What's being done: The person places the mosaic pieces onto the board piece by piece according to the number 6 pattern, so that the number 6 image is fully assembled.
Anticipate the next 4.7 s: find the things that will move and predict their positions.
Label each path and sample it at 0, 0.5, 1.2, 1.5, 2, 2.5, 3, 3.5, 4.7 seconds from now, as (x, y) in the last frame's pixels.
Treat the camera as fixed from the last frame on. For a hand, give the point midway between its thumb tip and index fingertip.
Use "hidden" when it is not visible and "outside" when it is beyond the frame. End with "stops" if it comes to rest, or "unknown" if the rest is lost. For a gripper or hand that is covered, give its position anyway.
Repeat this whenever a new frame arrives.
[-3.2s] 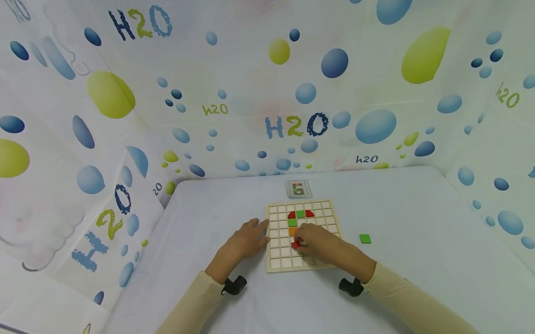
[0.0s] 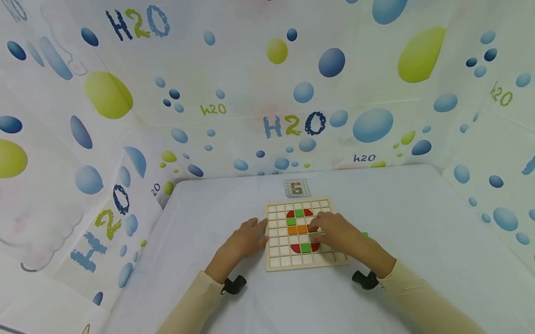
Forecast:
green square mosaic tile: (364, 235) (364, 235) (364, 235) (364, 236) (364, 237) (363, 236) (362, 235) (355, 229) (316, 228)
right hand: (304, 236) (338, 224) (356, 237) (357, 240) (357, 240) (357, 240) (355, 239) (350, 232) (309, 230)

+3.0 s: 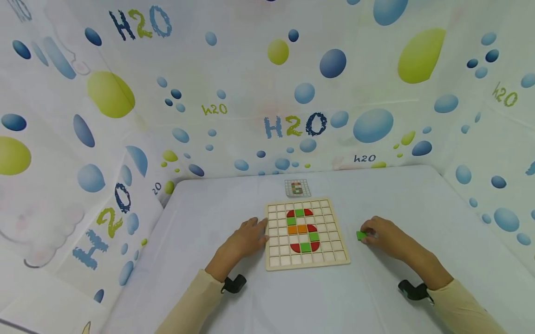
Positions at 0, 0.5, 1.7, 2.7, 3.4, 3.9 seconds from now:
green square mosaic tile: (362, 235) (355, 230) (316, 228) (294, 236) stops
right hand: (355, 239) (350, 233) (309, 230) (288, 239) stops

